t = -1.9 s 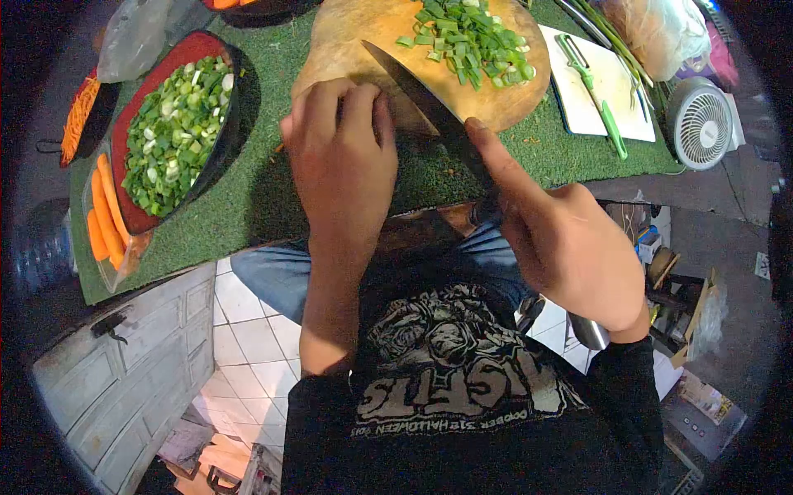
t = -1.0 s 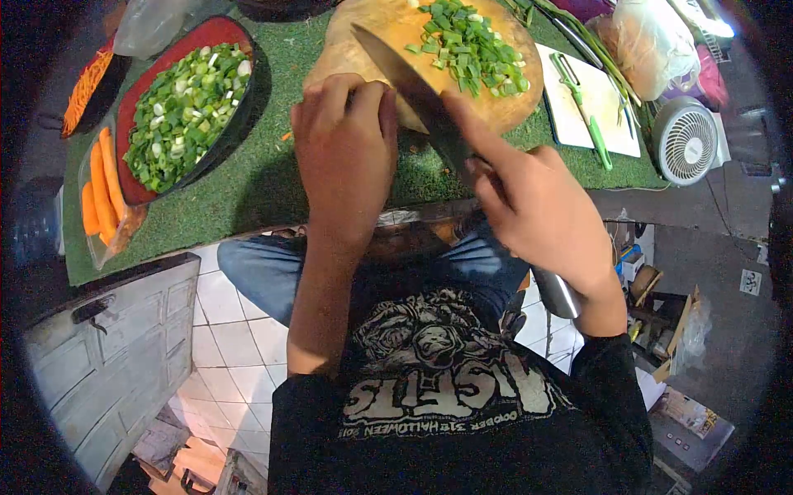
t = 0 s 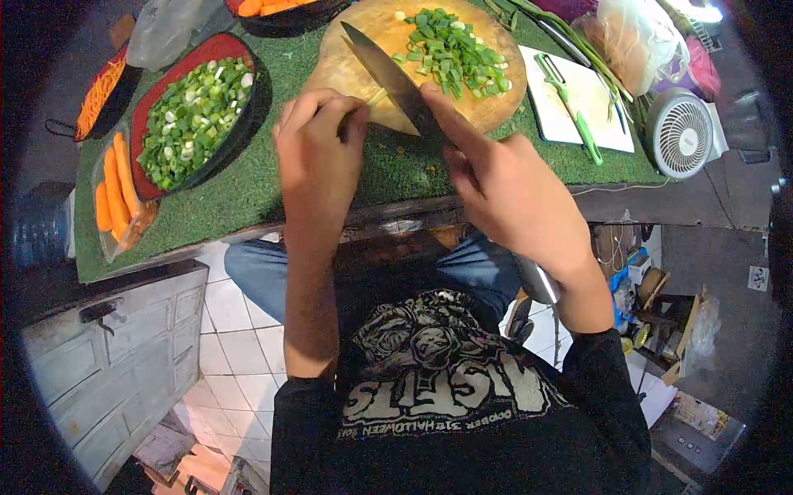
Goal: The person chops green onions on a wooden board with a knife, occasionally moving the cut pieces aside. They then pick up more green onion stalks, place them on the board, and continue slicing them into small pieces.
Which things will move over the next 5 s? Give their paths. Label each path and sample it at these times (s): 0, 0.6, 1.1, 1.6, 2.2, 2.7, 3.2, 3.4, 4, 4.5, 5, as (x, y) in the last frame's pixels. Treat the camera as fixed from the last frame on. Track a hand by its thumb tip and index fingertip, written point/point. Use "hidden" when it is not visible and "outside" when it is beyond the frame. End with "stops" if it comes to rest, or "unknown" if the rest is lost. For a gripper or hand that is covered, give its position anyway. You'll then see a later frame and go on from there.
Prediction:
large kitchen knife: (421, 114) (406, 102) (434, 80) (437, 86) (447, 80) (433, 94) (417, 107) (470, 76) (463, 82) (407, 109) (458, 103)
short thin green onion piece: (369, 103) (370, 108) (363, 105) (370, 99) (372, 99) (371, 101) (371, 100) (374, 97) (381, 92) (359, 107) (382, 89)
left hand: (361, 116)/(354, 107) (371, 115)/(364, 108) (361, 113)/(349, 104) (359, 108)/(347, 104) (365, 110)/(358, 104) (363, 111)/(350, 103) (362, 111)/(355, 107) (364, 107)/(354, 106) (372, 101)/(363, 99) (364, 108)/(349, 101) (373, 96)/(364, 93)
right hand: (457, 162)/(427, 83) (439, 141)/(414, 75) (463, 130)/(436, 50) (465, 129)/(435, 57) (472, 141)/(442, 56) (468, 142)/(435, 64) (461, 160)/(421, 81) (493, 122)/(474, 15) (494, 129)/(459, 28) (457, 173)/(424, 98) (488, 155)/(461, 62)

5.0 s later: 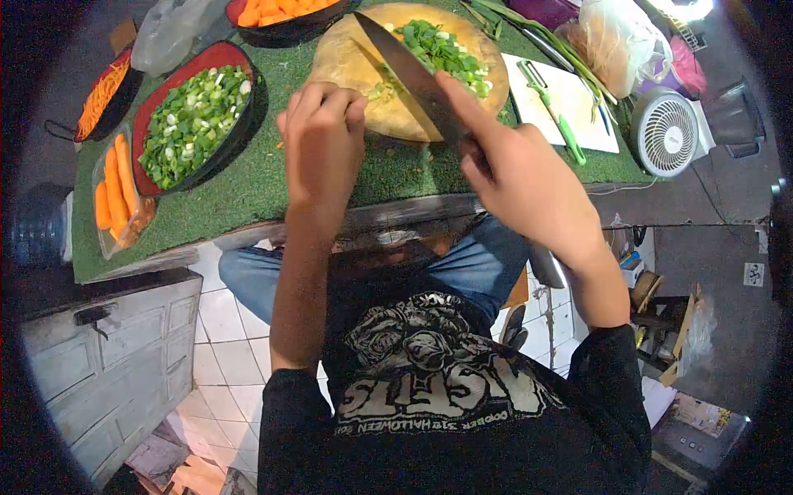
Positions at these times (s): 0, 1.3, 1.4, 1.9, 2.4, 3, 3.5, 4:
large kitchen knife: (437, 105) (393, 104) (391, 106) (432, 90) (447, 82) (420, 115) (477, 79) (511, 59)
left hand: (361, 102)/(353, 100) (311, 104)/(307, 99) (316, 103)/(312, 100) (337, 99)/(329, 94) (335, 102)/(330, 97) (317, 106)/(332, 92) (318, 105)/(332, 94) (390, 42)/(407, 28)
right hand: (467, 152)/(439, 67) (437, 154)/(402, 84) (446, 164)/(402, 97) (464, 130)/(433, 50) (483, 126)/(450, 51) (462, 169)/(429, 107) (498, 108)/(467, 63) (524, 115)/(513, 66)

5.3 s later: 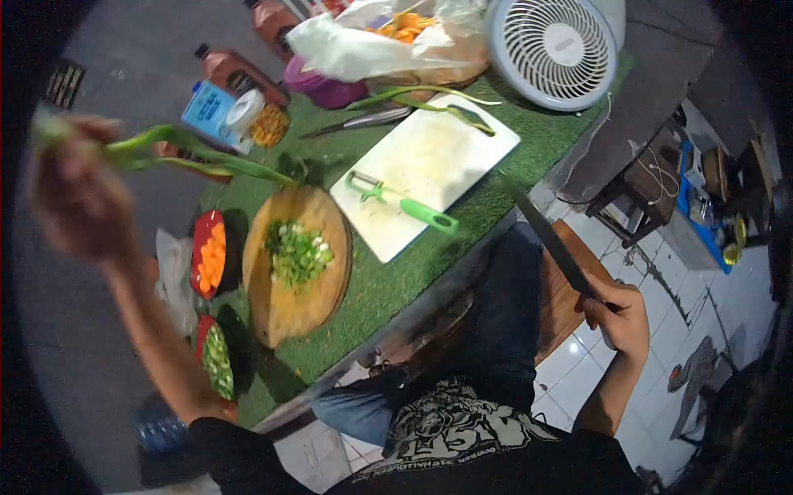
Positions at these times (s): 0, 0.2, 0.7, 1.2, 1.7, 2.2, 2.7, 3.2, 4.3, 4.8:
large kitchen knife: (558, 250) (540, 247) (402, 294) (297, 323) (289, 320) (280, 305) (282, 318) (271, 316) (275, 314) (265, 318)
whole green onion with long leaves: (155, 139) (76, 368) (261, 388) (278, 393) (274, 389) (271, 386) (271, 389) (273, 393) (269, 384) (275, 382)
right hand: (587, 307)/(578, 275) (566, 296)/(560, 252) (443, 328)/(415, 280) (356, 355)/(295, 312) (355, 366)/(295, 321) (329, 357)/(302, 322) (334, 352)/(282, 309) (321, 345)/(266, 308) (320, 338)/(268, 304) (296, 330)/(254, 306)

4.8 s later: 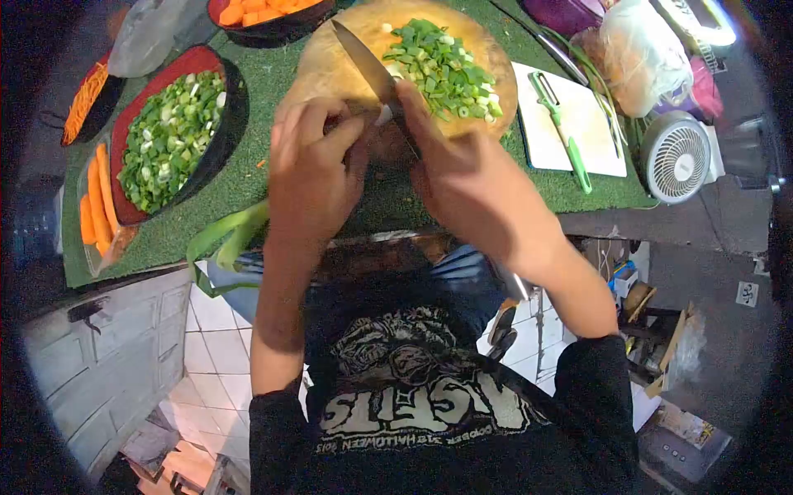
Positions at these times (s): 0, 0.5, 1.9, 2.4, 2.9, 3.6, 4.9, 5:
large kitchen knife: (396, 105) (395, 119) (395, 128) (404, 128) (393, 134) (385, 121) (384, 127) (404, 145)
left hand: (369, 138)/(364, 118) (367, 132)/(357, 122) (361, 134)/(353, 125) stops
right hand: (425, 157)/(414, 79) (433, 181)/(407, 90) (430, 173)/(395, 90) (441, 182)/(403, 94) (434, 212)/(399, 119) (413, 167)/(379, 78) (423, 178)/(390, 89) (435, 210)/(422, 113)

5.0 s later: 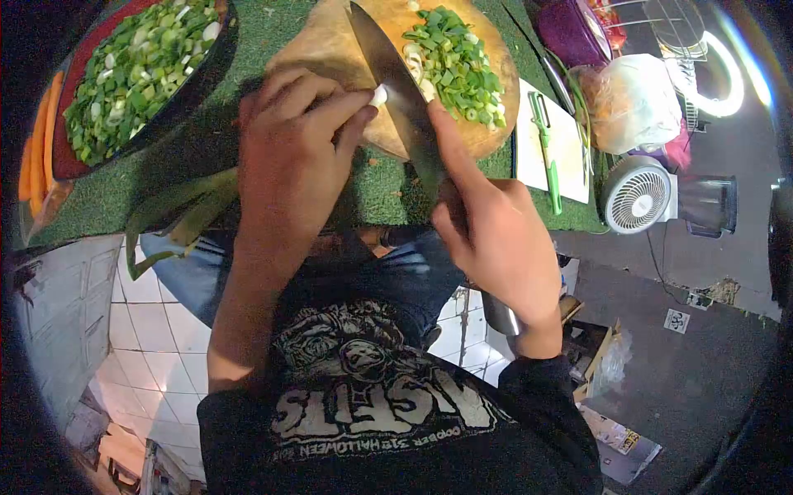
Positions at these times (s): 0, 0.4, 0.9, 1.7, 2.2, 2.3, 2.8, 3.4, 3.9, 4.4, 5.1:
large kitchen knife: (419, 136) (412, 104) (397, 110) (432, 132) (437, 139) (433, 142) (411, 125) (448, 105) (487, 107) (498, 96) (415, 94)
whole green onion with long leaves: (230, 182) (230, 180) (227, 182) (238, 175) (239, 174) (236, 174) (234, 179) (247, 160) stops
left hand: (363, 114)/(358, 97) (363, 111)/(358, 95) (357, 122)/(359, 103) (381, 111)/(372, 88) (375, 113)/(371, 88) (371, 118)/(368, 92) (365, 120)/(365, 95) (388, 108)/(390, 88) (384, 111)/(387, 89) (383, 115)/(387, 92) (386, 114)/(385, 96)
right hand: (435, 211)/(449, 108) (432, 168)/(431, 62) (417, 176)/(418, 80) (452, 198)/(455, 95) (458, 213)/(456, 113) (456, 219)/(454, 117) (428, 198)/(434, 97) (453, 170)/(470, 76) (484, 164)/(513, 77) (507, 150)/(522, 70) (429, 158)/(437, 73)

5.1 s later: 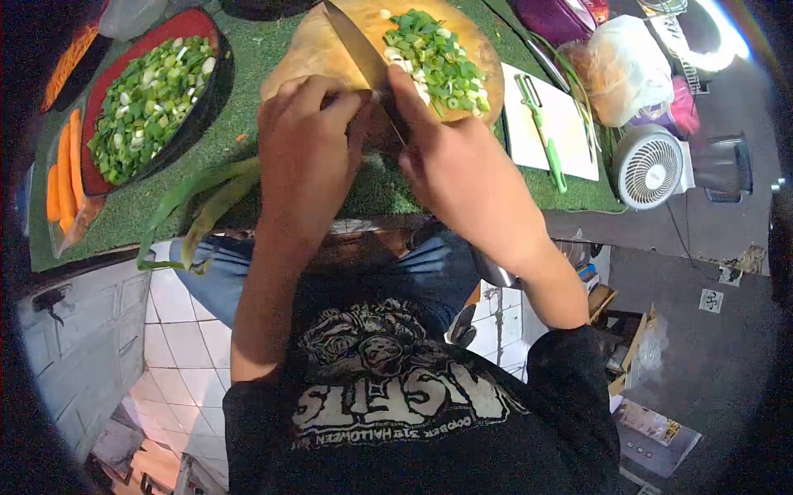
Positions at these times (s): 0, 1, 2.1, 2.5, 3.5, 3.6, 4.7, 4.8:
large kitchen knife: (385, 92) (409, 144) (416, 133) (436, 120) (405, 114) (397, 118) (360, 85) (384, 86)
whole green onion with long leaves: (252, 168) (255, 166) (259, 155) (248, 157) (243, 155) (245, 155) (236, 158) (234, 159)
left hand: (367, 114)/(364, 99) (361, 111)/(357, 99) (368, 114)/(365, 100) (365, 119)/(357, 104) (355, 119)/(354, 104) (355, 119)/(354, 105) (338, 131)/(343, 116) (338, 128)/(343, 113)
right hand: (409, 147)/(401, 69) (456, 237)/(429, 138) (454, 215)/(433, 119) (459, 189)/(451, 104) (430, 183)/(427, 84) (427, 190)/(418, 94) (381, 141)/(395, 66) (398, 135)/(402, 62)

